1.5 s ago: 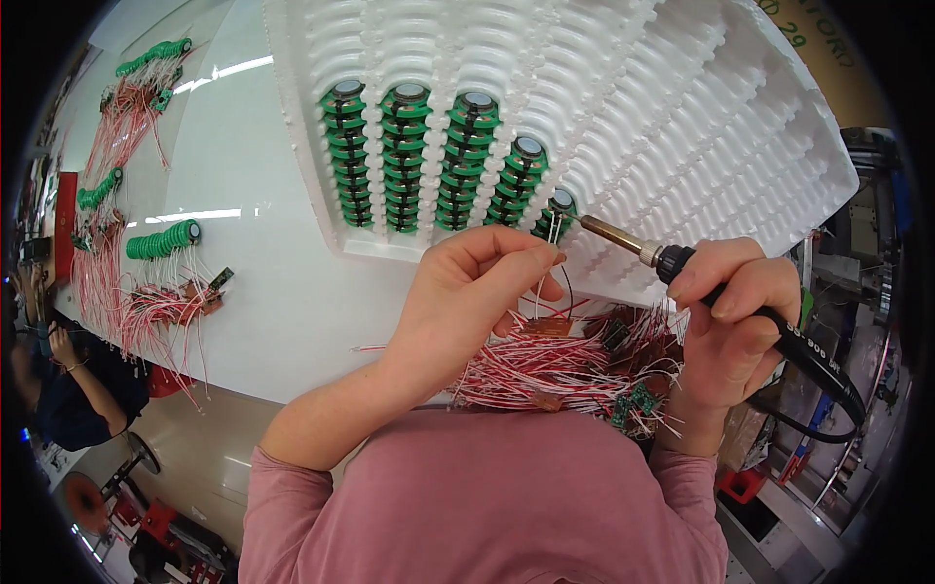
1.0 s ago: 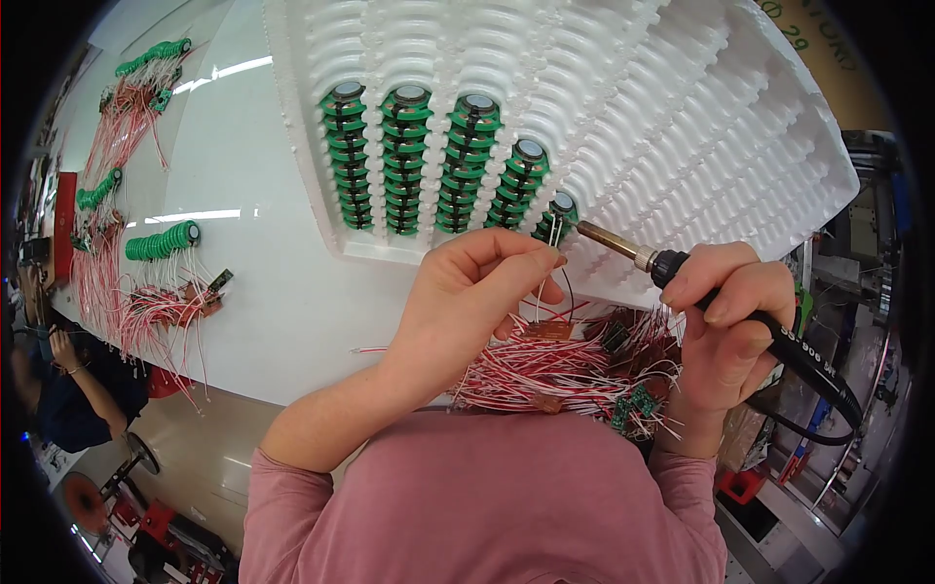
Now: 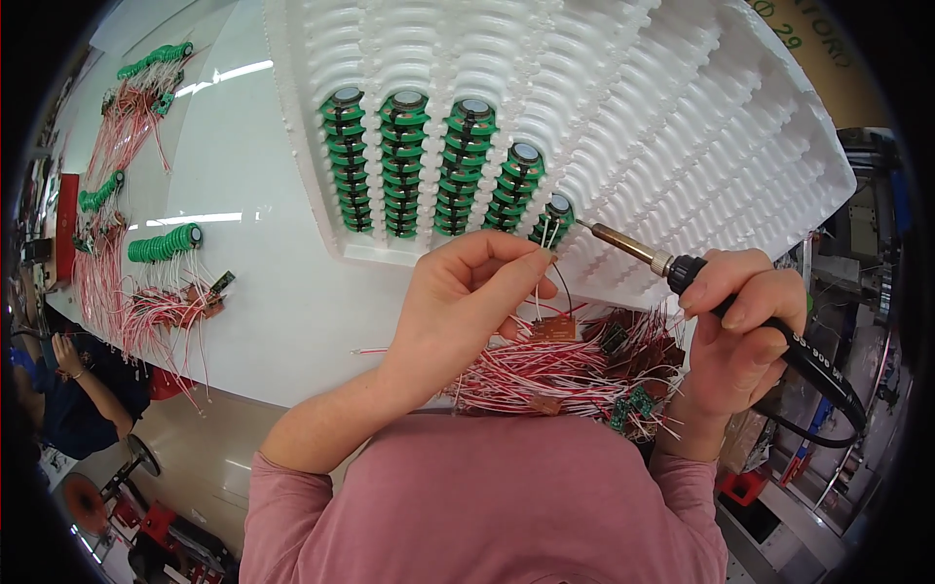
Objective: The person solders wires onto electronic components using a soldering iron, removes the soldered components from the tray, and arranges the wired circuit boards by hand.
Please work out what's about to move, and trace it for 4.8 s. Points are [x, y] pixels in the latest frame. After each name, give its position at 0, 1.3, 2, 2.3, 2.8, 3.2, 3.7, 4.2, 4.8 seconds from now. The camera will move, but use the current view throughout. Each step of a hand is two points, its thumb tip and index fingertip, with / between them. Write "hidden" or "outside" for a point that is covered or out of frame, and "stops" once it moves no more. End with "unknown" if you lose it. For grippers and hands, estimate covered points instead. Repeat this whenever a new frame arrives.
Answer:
soldering iron: [690, 276] [647, 219] [629, 212] [631, 208] stops
small circuit board with wires: [554, 328] [544, 295] [534, 297] [529, 295] [525, 293] [518, 292] stops
left hand: [537, 257]/[544, 258] [519, 232]/[548, 245] [510, 229]/[540, 242] [509, 229]/[539, 239] [509, 228]/[533, 232] stops
right hand: [785, 360]/[737, 307] [769, 310]/[712, 255] [743, 281]/[695, 240] [733, 260]/[691, 233] [727, 260]/[687, 233] unknown

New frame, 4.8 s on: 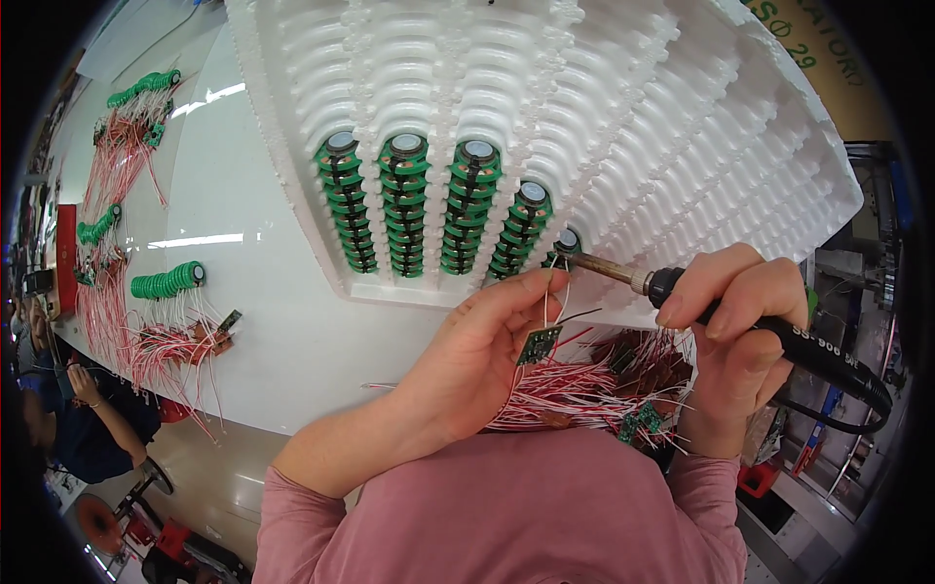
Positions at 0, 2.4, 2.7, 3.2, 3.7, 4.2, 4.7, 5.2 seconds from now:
soldering iron: [669, 288] [662, 286] [664, 287] [666, 285] [666, 286] [728, 310] [794, 391] [796, 398]
small circuit board with wires: [539, 345] [548, 347] [548, 347] [549, 347] [553, 346] [567, 350] [531, 352] [546, 421]
round green speaker: [567, 242] [567, 242] [567, 242] [567, 242] [567, 242] [567, 242] [590, 253] [614, 304]
left hand: [529, 281]/[552, 280] [535, 278]/[560, 284] [534, 275]/[561, 283] [532, 276]/[559, 283] [533, 274]/[560, 282] [536, 277]/[565, 288] [584, 285]/[585, 293] [604, 355]/[600, 343]
right hand: [767, 364]/[727, 313] [767, 356]/[722, 305] [767, 355]/[722, 304] [771, 362]/[724, 305] [772, 370]/[725, 311] [822, 401]/[775, 334] [831, 437]/[812, 418] [834, 434]/[811, 407]

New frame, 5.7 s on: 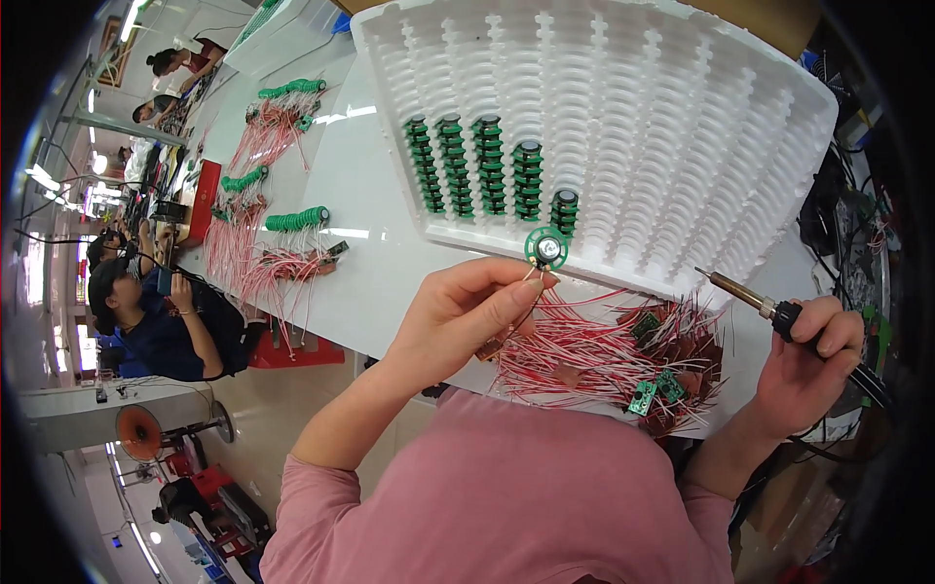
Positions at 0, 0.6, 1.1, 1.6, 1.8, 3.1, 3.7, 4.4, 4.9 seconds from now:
soldering iron: [790, 320] [784, 311] [793, 308] [856, 367] [872, 433] outside [645, 583] [660, 573] [668, 550]
small circuit board with wires: [489, 347] [420, 348] [330, 256] hidden hidden hidden hidden hidden hidden
round green speaker: [546, 248] [476, 248] [315, 222] hidden hidden hidden hidden hidden hidden
left hand: [525, 289]/[545, 282] [451, 289]/[478, 286] [312, 237]/[306, 241] [434, 371]/[397, 324] [552, 424]/[568, 395] [594, 476]/[611, 480] [486, 437]/[467, 416] [496, 414]/[486, 381] [460, 406]/[443, 403]
right hand: [853, 363]/[822, 341] [836, 342]/[815, 335] [840, 330]/[820, 329] unknown

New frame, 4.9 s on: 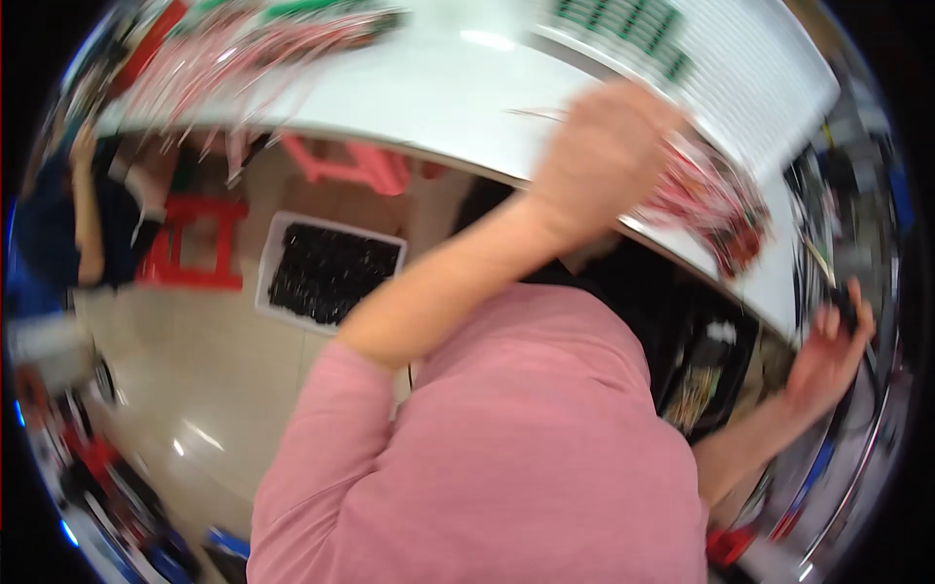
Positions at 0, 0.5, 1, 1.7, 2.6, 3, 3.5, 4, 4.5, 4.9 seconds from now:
soldering iron: [843, 304] [883, 301] [871, 303] [857, 306] [855, 360] [845, 382] [833, 379] [866, 310] [865, 196] [870, 155]
left hand: [657, 155]/[684, 118] [644, 188]/[656, 165] [652, 160]/[690, 149] [663, 183]/[701, 162] [680, 172]/[701, 157] [710, 198]/[732, 180] [718, 228]/[739, 209] [699, 216]/[736, 206] [412, 235]/[415, 234] [451, 183]/[456, 188]

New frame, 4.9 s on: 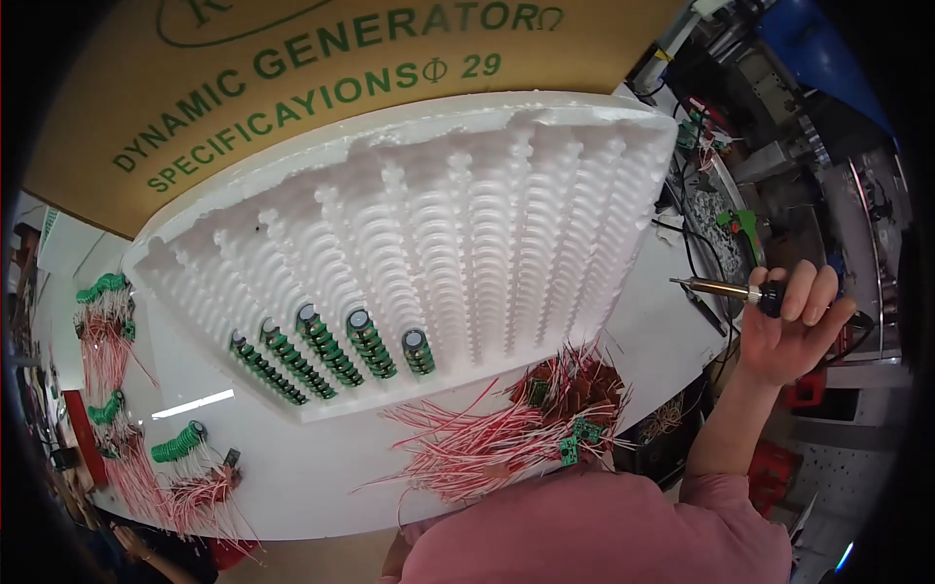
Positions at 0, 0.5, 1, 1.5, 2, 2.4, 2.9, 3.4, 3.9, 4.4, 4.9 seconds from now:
soldering iron: [771, 298] [758, 416] [729, 433] [742, 483] [712, 494] [689, 501] [680, 483] [667, 452] [672, 458] [668, 455] [661, 459]
small circuit board with wires: [568, 451] [568, 451] [568, 451] [568, 451] [545, 440] [450, 459] [577, 439] [610, 438] [621, 440] stops
left hand: [375, 424]/[381, 422] [389, 493]/[391, 488] [492, 528]/[501, 520] [600, 521]/[615, 505] [568, 490]/[571, 474] [475, 539]/[478, 505] [589, 507]/[602, 472] [615, 491]/[630, 461] [625, 490]/[638, 460] [617, 495]/[637, 472] [603, 487]/[634, 464]
right hand: [849, 305]/[809, 320] [802, 445]/[775, 432] [772, 477]/[740, 450] [780, 539]/[752, 515] [748, 559]/[722, 523] [707, 564]/[692, 531] [639, 523]/[673, 513] [638, 480]/[656, 476] [645, 484]/[668, 474] [647, 476]/[667, 477] [644, 479]/[661, 480]

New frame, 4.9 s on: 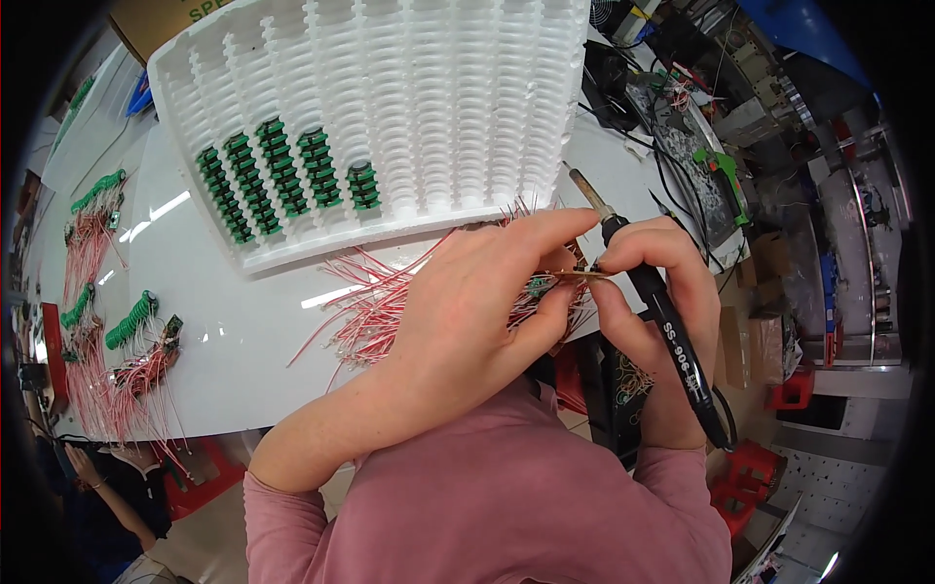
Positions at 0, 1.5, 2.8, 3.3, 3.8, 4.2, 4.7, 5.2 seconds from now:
soldering iron: [618, 232] [620, 278] [528, 355] [444, 171] [401, 78] [408, 70] [352, 93] [332, 107]
small circuit board with wires: [580, 274] [551, 317] [464, 400] [403, 388] [242, 350] [304, 230] [307, 220] [312, 224]
left hand: [548, 288]/[577, 218] [498, 293]/[524, 296] [473, 350]/[498, 320] [411, 319]/[428, 298] [260, 279]/[277, 261] [302, 181]/[327, 187] stops
right hand: [604, 284]/[622, 255] [582, 327]/[583, 320] [515, 411]/[499, 425] [425, 303]/[436, 227] [408, 154]/[454, 101] outside/[457, 34] [365, 41]/[390, 58] [335, 67]/[366, 74]

